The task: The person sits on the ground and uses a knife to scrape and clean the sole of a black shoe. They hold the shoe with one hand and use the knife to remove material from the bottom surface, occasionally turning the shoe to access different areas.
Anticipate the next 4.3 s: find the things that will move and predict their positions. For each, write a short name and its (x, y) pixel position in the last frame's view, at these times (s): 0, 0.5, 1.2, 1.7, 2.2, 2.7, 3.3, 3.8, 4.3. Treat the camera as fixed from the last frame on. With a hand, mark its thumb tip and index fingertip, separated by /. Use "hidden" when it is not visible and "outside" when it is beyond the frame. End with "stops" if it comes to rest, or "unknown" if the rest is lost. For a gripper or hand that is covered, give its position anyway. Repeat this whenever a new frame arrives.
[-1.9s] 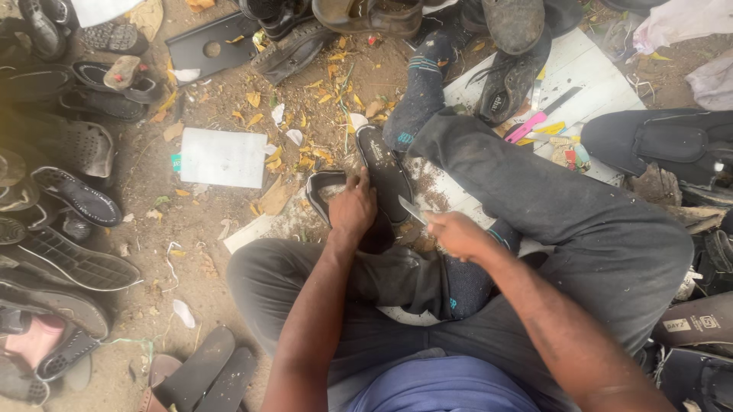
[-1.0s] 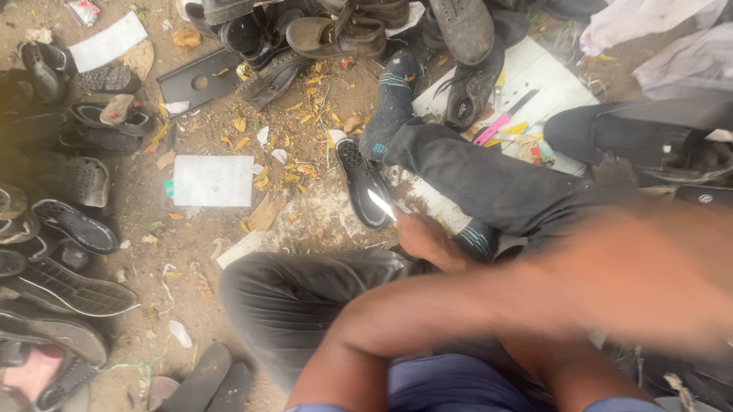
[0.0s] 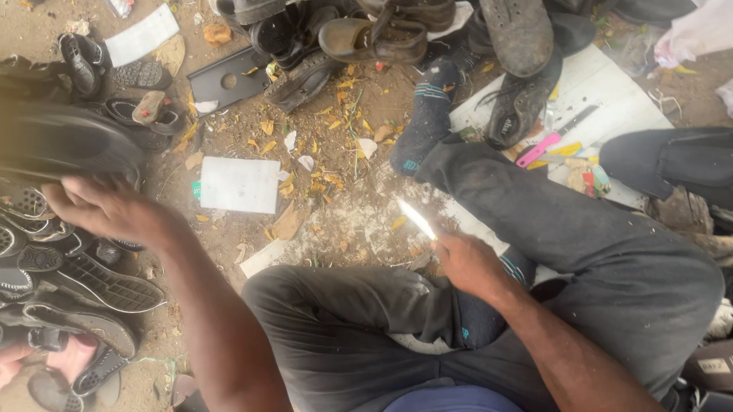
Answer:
knife: (424, 225) (417, 234) (423, 239) (406, 233) (391, 224) (388, 215) (408, 205) (410, 217) (393, 211)
black strap shoe: (304, 82) (323, 59) (371, 219) (369, 218) (365, 233) (366, 245) (381, 236) (383, 208) (380, 208)
left hand: (96, 183)/(82, 180) (299, 71)/(300, 83) (357, 220)/(352, 212) (351, 208)/(341, 205) (341, 220)/(346, 213) (276, 238)/(281, 233) (379, 252)/(368, 237) (393, 220)/(386, 209) (392, 224)/(389, 225)
right hand: (433, 243)/(437, 241) (429, 254)/(426, 228) (432, 258)/(430, 229) (417, 252)/(414, 228) (397, 245)/(400, 215) (407, 240)/(393, 209) (413, 223)/(413, 198) (420, 238)/(419, 211) (406, 233)/(398, 205)

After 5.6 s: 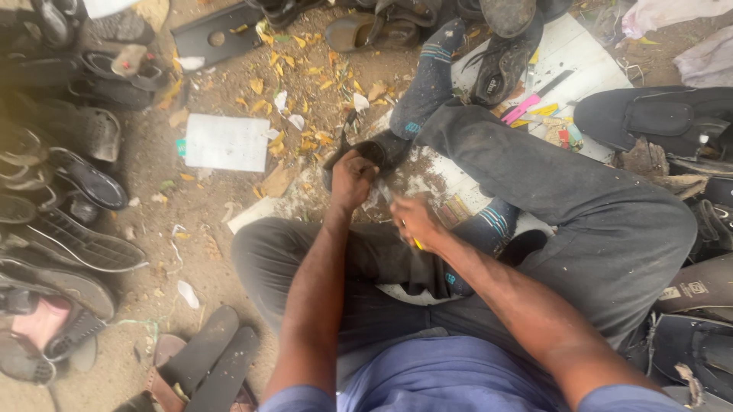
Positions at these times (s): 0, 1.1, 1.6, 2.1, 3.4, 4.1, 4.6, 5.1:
knife: (395, 209) (380, 218) (402, 200) (407, 169) (423, 205) (420, 211) (410, 192) (423, 179)
black strap shoe: (368, 158) (372, 160) (391, 165) (397, 151) (402, 149) (413, 160) (415, 158) (381, 167)
left hand: (375, 171)/(373, 168) (375, 183)/(367, 165) (388, 177)/(383, 178) (407, 169)/(397, 169) (417, 155)/(415, 165) (401, 146)/(404, 146) (410, 167)/(413, 159) (405, 174)/(403, 175)
right hand: (392, 209)/(390, 191) (380, 227)/(379, 208) (401, 208)/(397, 202) (416, 185)/(409, 179) (423, 210)/(422, 197) (417, 206)/(408, 217) (403, 205)/(401, 199) (426, 195)/(430, 178)

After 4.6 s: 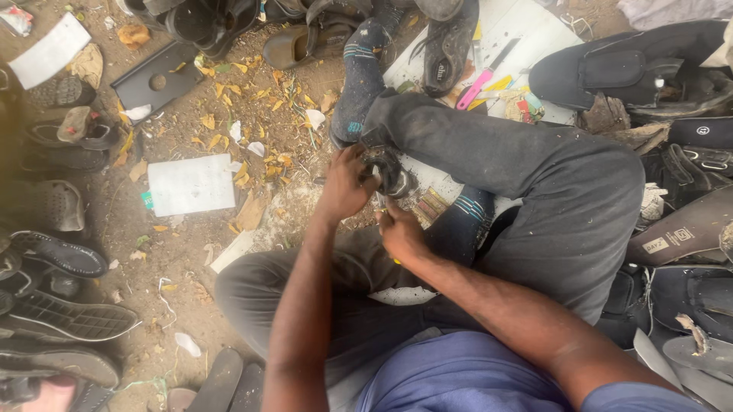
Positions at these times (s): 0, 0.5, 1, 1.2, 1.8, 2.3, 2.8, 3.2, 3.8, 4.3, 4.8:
knife: (383, 199) (394, 183) (373, 180) (369, 179) (366, 199) (368, 191) (366, 188) (362, 193) (370, 233) (371, 249) (380, 242)
black strap shoe: (378, 167) (350, 179) (341, 181) (342, 180) (340, 176) (345, 172) (352, 174) (350, 176) (349, 175) (355, 193) (377, 191)
left hand: (374, 177)/(377, 168) (375, 181)/(373, 182) (357, 168)/(357, 170) (356, 168)/(352, 168) (347, 164)/(345, 166) (345, 154)/(344, 166) (362, 195)/(351, 195) (358, 192)/(353, 194) (356, 190)/(356, 189) (352, 189)/(356, 189) (355, 187)/(361, 184)
right hand: (378, 214)/(376, 207) (400, 198)/(401, 180) (380, 199)/(379, 178) (374, 195)/(368, 172) (367, 210)/(362, 190) (379, 206)/(373, 183) (371, 197)/(365, 177) (366, 202)/(360, 188) (375, 247)/(369, 227) (372, 266)/(371, 242) (373, 253)/(387, 225)

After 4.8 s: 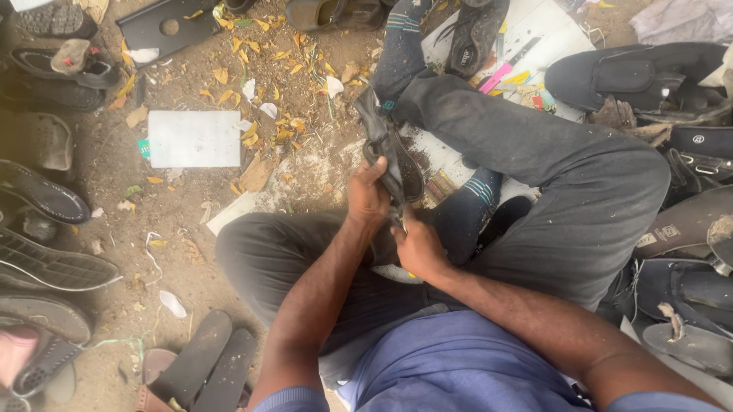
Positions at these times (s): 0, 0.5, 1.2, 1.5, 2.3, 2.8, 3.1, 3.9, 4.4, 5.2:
knife: (400, 217) (404, 180) (358, 146) (370, 166) (401, 210) (391, 156) (401, 181) (393, 175) (398, 146) (381, 148)
black strap shoe: (397, 169) (377, 169) (375, 146) (375, 148) (380, 148) (380, 148) (380, 148) (380, 148) (354, 155) hidden
black shoe upper with strap: hidden (337, 148) (329, 137) (323, 146) (276, 204) (358, 121) (340, 113) (627, 76) hidden hidden
small brown shoe: (332, 13) (332, 13) (332, 13) (332, 13) (332, 13) (332, 13) (332, 13) (332, 13) (332, 13) (317, 25)
left hand: (382, 160)/(388, 158) (354, 180)/(344, 175) (352, 164)/(339, 159) (347, 171)/(336, 162) (314, 191)/(303, 188) (374, 145)/(362, 132) (353, 141)/(345, 130) (568, 140)/(544, 105) (335, 166)/(340, 177) outside
right hand: (392, 227)/(407, 202) (408, 209)/(409, 180) (373, 162)/(365, 144) (385, 177)/(374, 160) (418, 215)/(402, 208) (399, 168)/(392, 147) (409, 195)/(399, 173) (412, 193)/(403, 168) (411, 168)/(406, 146) (397, 167)/(389, 138)

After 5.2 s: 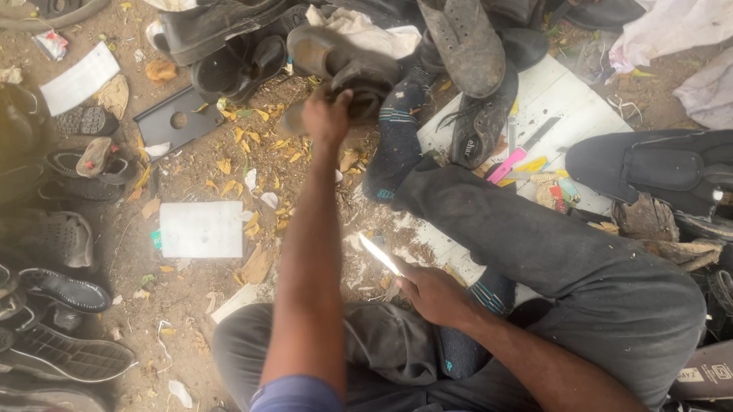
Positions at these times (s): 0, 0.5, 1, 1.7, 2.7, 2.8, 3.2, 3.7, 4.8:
knife: (384, 257) (360, 256) (311, 242) (309, 229) (308, 243) (300, 229) (299, 231) (307, 261) (386, 260)
small brown shoe: (324, 111) (261, 226) (266, 237) (267, 246) (269, 252) (264, 253) (262, 260) (260, 263) (277, 247)
small brown shoe: (341, 59) (297, 238) (265, 268) (263, 274) (271, 266) (266, 264) (267, 267) (266, 280) (291, 289)
left hand: (346, 90)/(336, 88) (291, 223)/(296, 215) (297, 237)/(298, 246) (304, 235)/(305, 235) (304, 228)/(303, 231) (307, 233)/(302, 236) (302, 235)/(303, 232) (296, 232)/(297, 231) (341, 279)/(351, 241)
right hand: (401, 280)/(393, 245) (375, 286)/(369, 244) (315, 279)/(323, 245) (313, 262)/(316, 234) (310, 281)/(320, 249) (304, 266)/(313, 234) (310, 270)/(314, 239) (319, 282)/(315, 258) (390, 293)/(394, 254)

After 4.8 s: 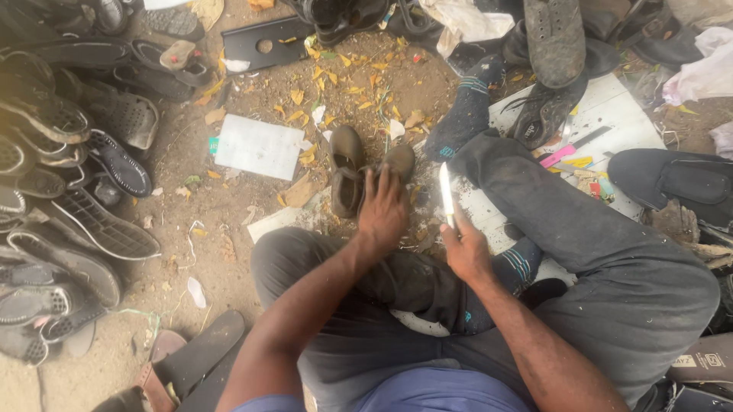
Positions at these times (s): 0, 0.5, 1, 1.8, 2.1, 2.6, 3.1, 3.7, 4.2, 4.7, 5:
knife: (447, 197) (419, 209) (409, 183) (450, 190) (472, 215) (440, 209) (423, 190) (417, 178) (410, 182) (414, 187) (408, 188)
small brown shoe: (346, 171) (345, 163) (324, 170) (319, 131) stops
small brown shoe: (392, 175) (378, 178) (378, 178) (393, 145) (388, 153) (398, 161) (391, 167) (390, 164) (382, 161) (400, 158) (406, 154)
left hand: (395, 212)/(411, 181) (345, 173)/(351, 157) (325, 162)/(319, 163) (404, 162)/(381, 141) (387, 163)/(383, 153) (399, 172)/(402, 170) (405, 180)/(407, 179) (406, 177)/(408, 178) (397, 174)/(399, 177) (399, 174)/(401, 171) (398, 170)/(398, 166)
right hand: (443, 226)/(454, 194) (426, 240)/(428, 204) (397, 191)/(415, 167) (438, 223)/(451, 194) (459, 242)/(469, 214) (436, 225)/(441, 202) (423, 209)/(425, 182) (416, 195)/(417, 169) (413, 202)/(414, 177) (414, 212)/(414, 191) (410, 205)/(405, 188)

